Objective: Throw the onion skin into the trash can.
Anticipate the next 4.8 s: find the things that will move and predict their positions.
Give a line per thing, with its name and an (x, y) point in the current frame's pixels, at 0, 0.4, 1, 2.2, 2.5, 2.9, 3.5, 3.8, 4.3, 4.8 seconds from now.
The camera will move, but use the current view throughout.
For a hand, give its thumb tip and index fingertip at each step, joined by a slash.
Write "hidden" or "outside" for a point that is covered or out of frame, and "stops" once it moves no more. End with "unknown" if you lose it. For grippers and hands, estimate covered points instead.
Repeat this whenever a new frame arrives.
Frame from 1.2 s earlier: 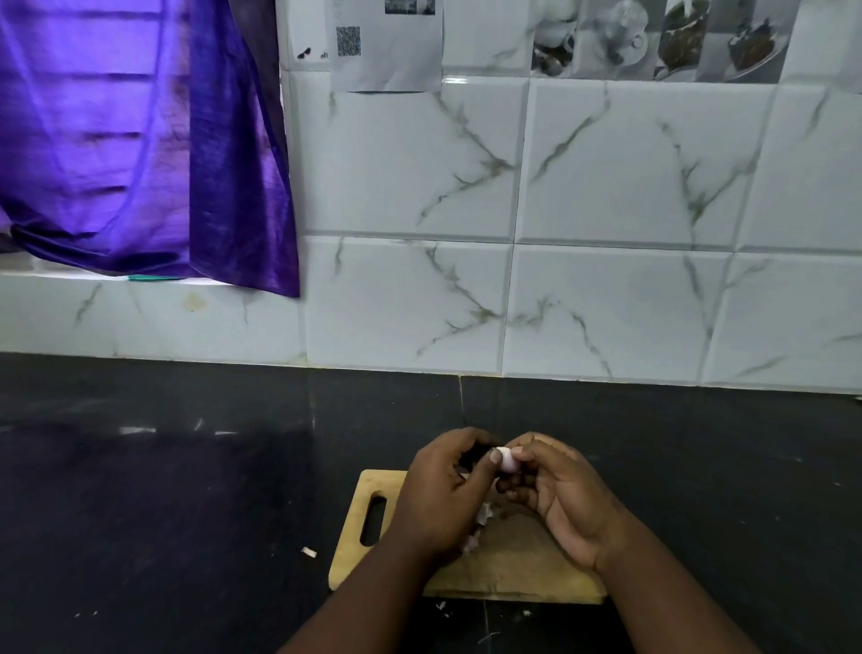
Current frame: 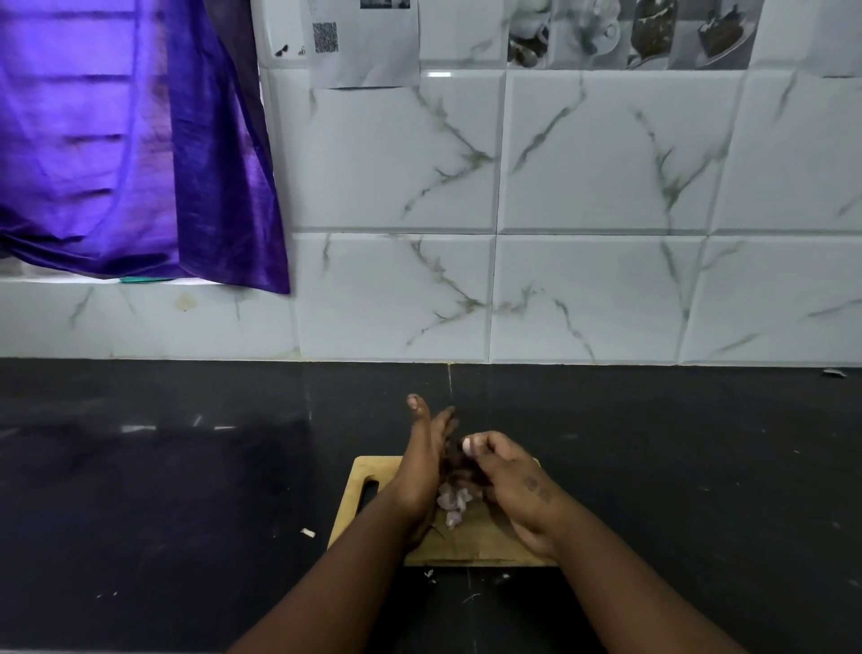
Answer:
small peeled onion: (467, 445) (504, 439) (504, 438) (493, 446) (479, 473) (457, 516) outside outside hidden hidden
bunch of onion skins: (455, 502) (484, 512) hidden hidden hidden (375, 516) outside outside outside hidden
left hand: (419, 395)/(458, 410) (501, 513)/(478, 455) (495, 483)/(490, 472) (489, 472)/(482, 505) (442, 436)/(444, 474) (365, 466)/(382, 502) outside outside outside outside
right hand: (470, 441)/(457, 454) (512, 430)/(489, 435) (512, 429)/(493, 434) (502, 434)/(486, 446) (475, 458)/(458, 465) (460, 502)/(421, 494) outside outside outside outside

